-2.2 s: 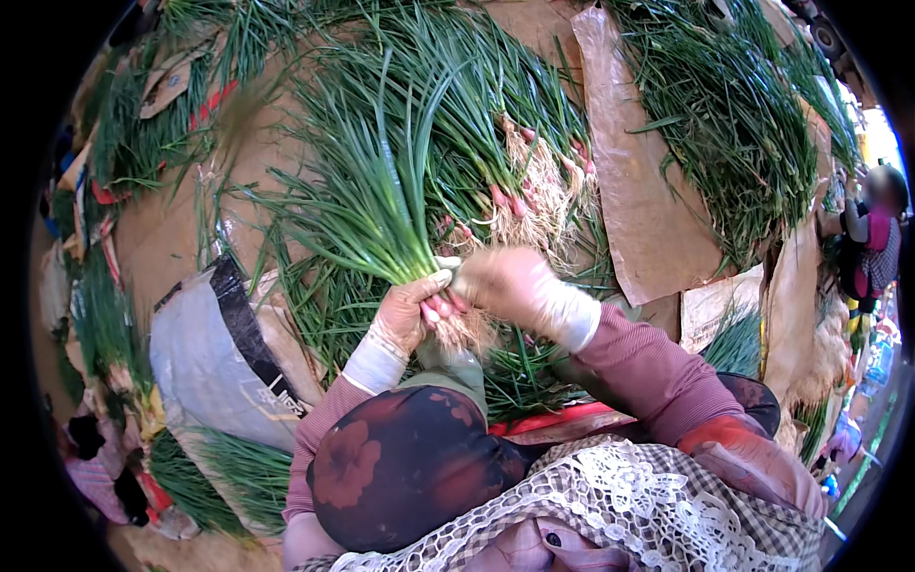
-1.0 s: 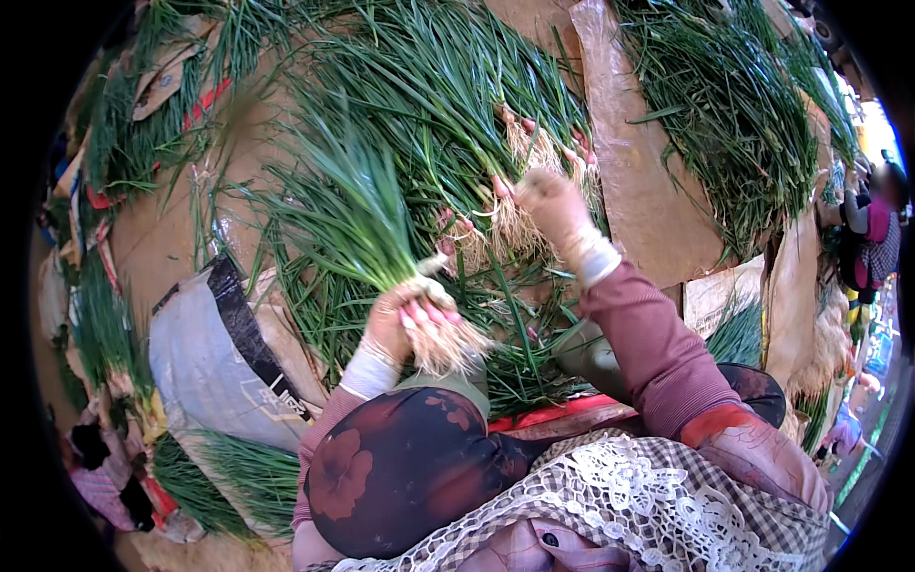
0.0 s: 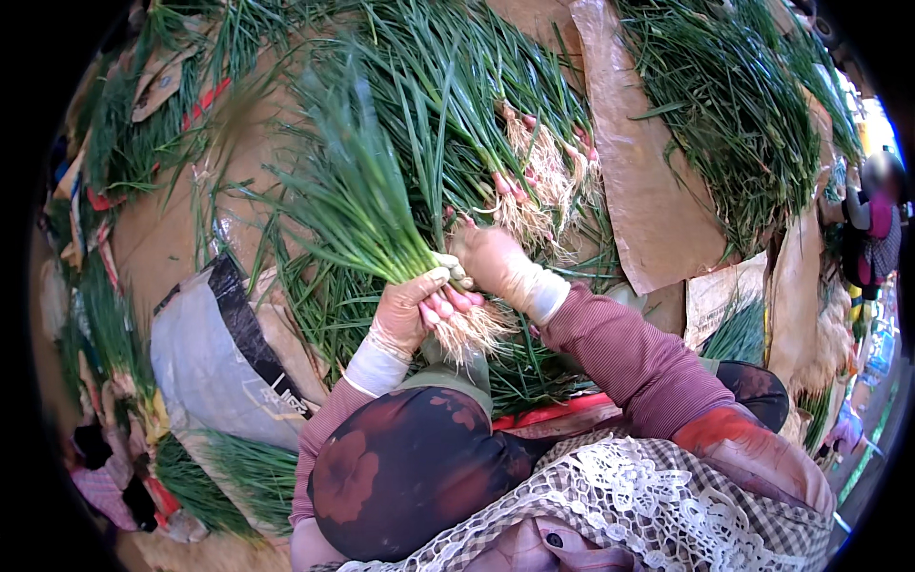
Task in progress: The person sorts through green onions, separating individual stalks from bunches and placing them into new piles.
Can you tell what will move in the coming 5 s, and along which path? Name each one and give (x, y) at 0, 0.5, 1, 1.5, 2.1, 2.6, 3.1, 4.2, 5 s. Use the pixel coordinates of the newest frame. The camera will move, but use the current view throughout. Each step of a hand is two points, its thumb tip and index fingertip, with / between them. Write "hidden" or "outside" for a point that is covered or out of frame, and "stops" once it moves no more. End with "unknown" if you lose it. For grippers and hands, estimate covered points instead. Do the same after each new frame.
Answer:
large bunch of green onions: (399, 246) (390, 245) (393, 247) (395, 239) (381, 247) (399, 235) (392, 251) (341, 256) (375, 241)
left hand: (441, 273)/(456, 268) (429, 266)/(444, 268) (426, 279)/(446, 263) (429, 265)/(448, 268) (411, 276)/(425, 253) (435, 268)/(454, 255) (414, 283)/(438, 272) (356, 280)/(379, 260) (402, 268)/(419, 251)
right hand: (460, 242)/(458, 245) (471, 287)/(471, 286) (485, 189)/(496, 184) (431, 222)/(428, 225) (475, 246)/(484, 236) (482, 272)/(484, 262) (430, 261)/(444, 246) (451, 203)/(461, 186) (500, 117)/(510, 118)

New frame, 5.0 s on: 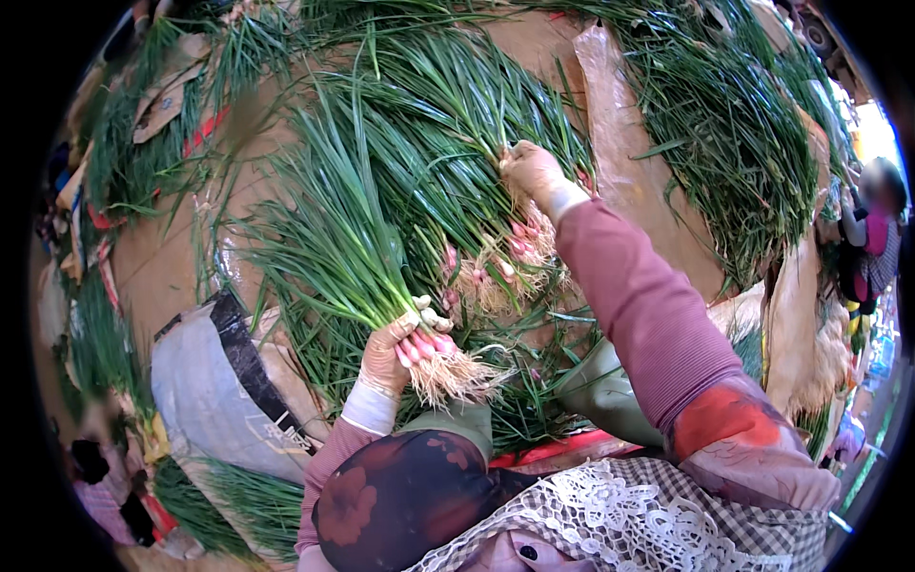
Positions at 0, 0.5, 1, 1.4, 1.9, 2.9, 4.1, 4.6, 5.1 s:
large bunch of green onions: (379, 290) (407, 288) (399, 295) (391, 293) (395, 313) (387, 313) (386, 307) (388, 303) (381, 293)
left hand: (405, 318)/(422, 300) (443, 316)/(458, 304) (426, 319)/(447, 309) (409, 331)/(432, 318) (412, 350)/(440, 331) (411, 337)/(441, 324) (409, 326)/(432, 313) (386, 335)/(416, 320) (387, 325)/(424, 309)
right hand: (501, 161)/(511, 161) (471, 302)/(473, 296) (451, 286)/(452, 298) (442, 322)/(444, 314) (511, 166)/(522, 163) (430, 279)/(424, 299) (434, 251)/(435, 272) (418, 261)/(398, 281) (468, 345)/(469, 333)

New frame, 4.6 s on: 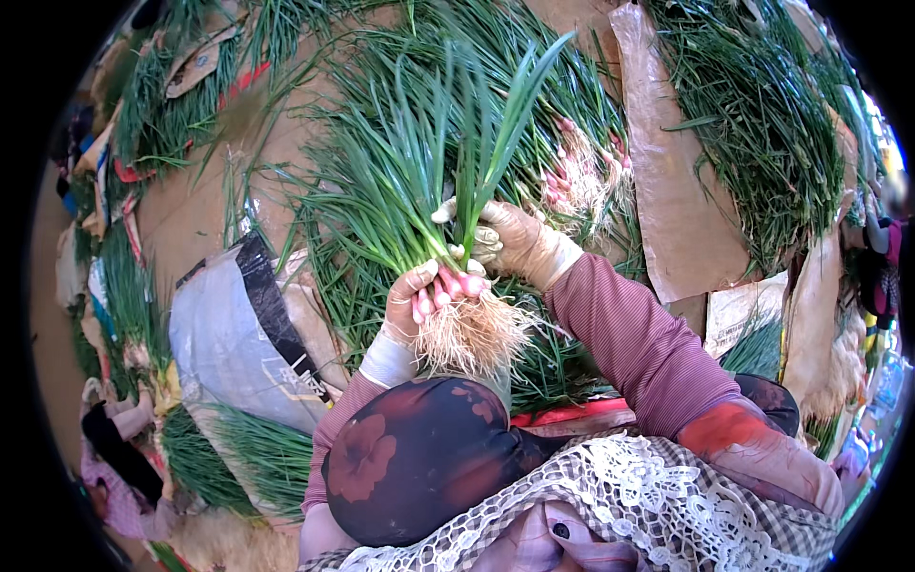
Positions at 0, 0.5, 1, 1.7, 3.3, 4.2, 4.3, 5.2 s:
large bunch of green onions: (425, 239) (419, 228) (402, 240) (433, 229) (268, 323) (271, 413) stops
left hand: (419, 269)/(451, 258) (423, 257)/(461, 247) (411, 277)/(443, 256) (452, 256)/(473, 248) (306, 338)/(328, 315) (336, 442)/(345, 435) (334, 445)/(343, 440) (514, 241)/(518, 246)
right hand: (459, 198)/(437, 216) (499, 294)/(500, 283) (563, 122)/(565, 124) (486, 257)/(486, 246) (565, 259)/(562, 255) (586, 340)/(587, 332) (583, 329)/(583, 321) (495, 224)/(487, 231)

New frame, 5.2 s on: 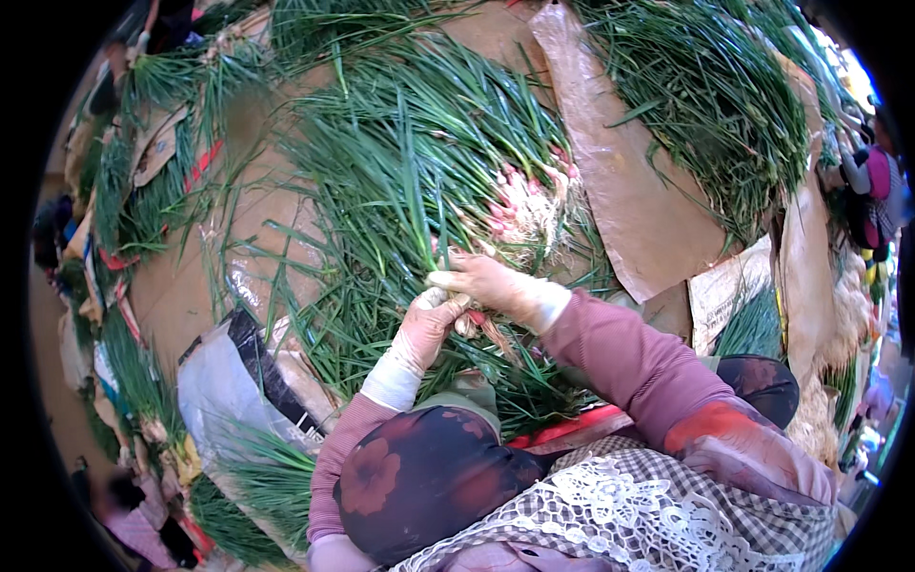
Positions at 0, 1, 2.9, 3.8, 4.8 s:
small bunch of green onions: (429, 265) (363, 292) (423, 287) (329, 308) (427, 290)
loose pile of green onions with pink bulbs: (455, 143) (446, 173) (411, 194) stops
left hand: (458, 293)/(466, 295) (387, 289)/(415, 297) (444, 317)/(448, 324) (370, 309)/(389, 284) (448, 306)/(465, 307)
right hand: (438, 280)/(436, 286) (516, 179)/(534, 152) (428, 290)/(419, 286) (532, 182)/(531, 182) (451, 279)/(451, 286)

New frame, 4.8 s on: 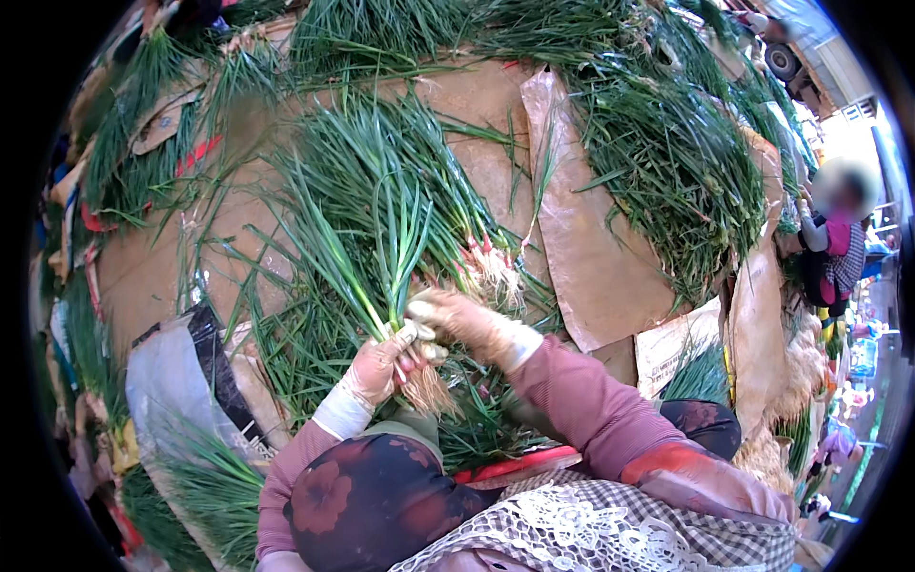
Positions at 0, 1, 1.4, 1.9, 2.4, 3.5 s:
small bunch of green onions: (389, 315) (384, 298) (309, 299) (347, 308) (387, 305) (372, 300)
left hand: (407, 333)/(422, 336) (411, 316)/(417, 328) (339, 290)/(358, 272) (385, 307)/(403, 302) (402, 326)/(419, 330) (392, 318)/(402, 326)
right hand: (414, 307)/(412, 314) (451, 307)/(448, 294) (474, 327)/(474, 326) (433, 297)/(446, 290) (407, 311)/(401, 307) (432, 383)/(443, 384)

